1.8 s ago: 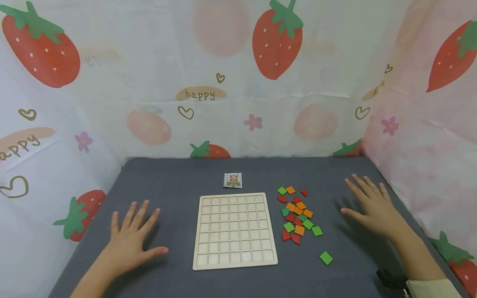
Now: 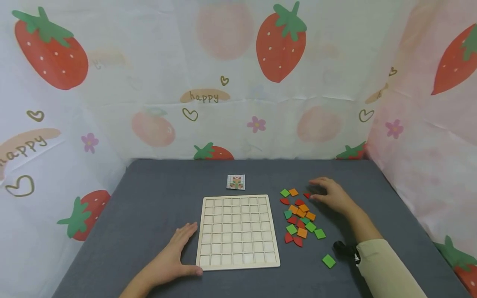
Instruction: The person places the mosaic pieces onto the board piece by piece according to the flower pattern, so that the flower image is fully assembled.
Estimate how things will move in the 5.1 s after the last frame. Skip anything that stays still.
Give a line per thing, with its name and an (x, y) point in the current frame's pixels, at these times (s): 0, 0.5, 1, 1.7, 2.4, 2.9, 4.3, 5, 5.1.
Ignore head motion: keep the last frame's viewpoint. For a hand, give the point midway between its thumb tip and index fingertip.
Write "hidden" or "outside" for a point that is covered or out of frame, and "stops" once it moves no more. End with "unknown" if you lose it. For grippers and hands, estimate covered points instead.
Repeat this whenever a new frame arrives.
small red triangle tile: (307, 195) (307, 195) (307, 194) (298, 183) (265, 189) (246, 196) (237, 207) stops
right hand: (301, 187) (297, 191) (297, 193) (288, 182) (257, 188) (240, 195) (230, 204) stops

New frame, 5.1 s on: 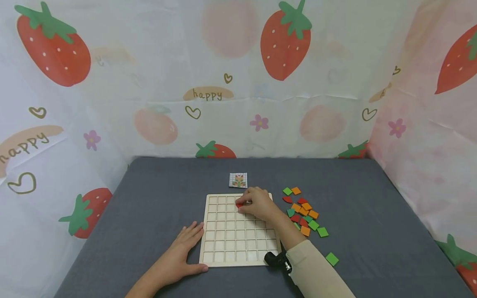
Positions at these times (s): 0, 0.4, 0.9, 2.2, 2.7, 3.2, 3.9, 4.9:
right hand: (233, 202) (234, 202) (245, 191) (279, 192) (278, 195) (277, 195) (276, 196) (273, 200)

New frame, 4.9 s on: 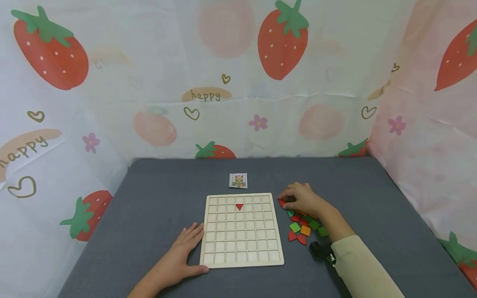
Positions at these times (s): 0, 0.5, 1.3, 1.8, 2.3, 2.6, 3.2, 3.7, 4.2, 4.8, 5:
red quarter-circle tile: (282, 203) (281, 199) (260, 190) (241, 194) (235, 202) (231, 204) (230, 207) stops
right hand: (273, 200) (272, 197) (253, 188) (235, 192) (228, 199) (226, 201) (224, 203) (224, 203) (224, 201) (234, 196) (239, 195)

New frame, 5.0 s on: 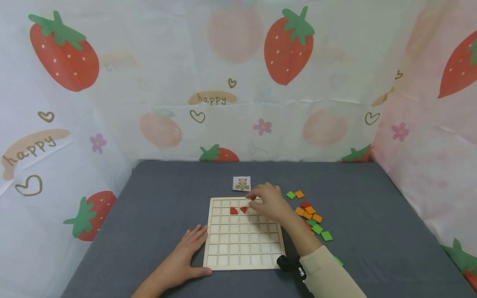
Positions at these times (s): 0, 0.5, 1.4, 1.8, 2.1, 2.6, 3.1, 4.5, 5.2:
red quarter-circle tile: (306, 204) (306, 204) (306, 204) (306, 204) (306, 204) (306, 204) (307, 204) (312, 205) (298, 198)
right hand: (243, 198) (268, 197) (295, 195) (298, 197) (299, 198) (298, 199) (298, 201) (301, 203) (288, 195)

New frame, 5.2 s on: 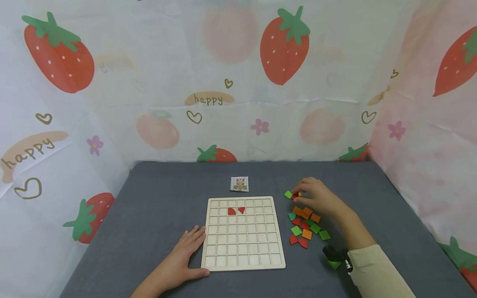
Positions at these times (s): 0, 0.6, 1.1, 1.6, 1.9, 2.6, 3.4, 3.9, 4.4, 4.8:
red quarter-circle tile: (295, 197) (272, 198) (257, 202) (250, 210) stops
right hand: (285, 195) (265, 197) (251, 200) (243, 207) (243, 207) (243, 208) (250, 205) (270, 202) (289, 204) (297, 205)

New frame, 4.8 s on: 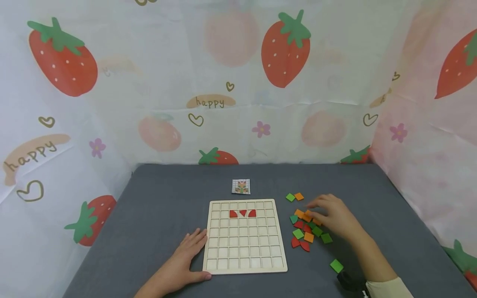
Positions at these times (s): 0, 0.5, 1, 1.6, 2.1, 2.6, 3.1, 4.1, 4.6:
orange square tile: (308, 214) (308, 214) (309, 213) (308, 212) (298, 207) (272, 209) (250, 215) (243, 218) (241, 219)
right hand: (299, 208) (301, 208) (299, 209) (299, 209) (289, 204) (265, 205) (246, 210) (236, 213) (236, 213)

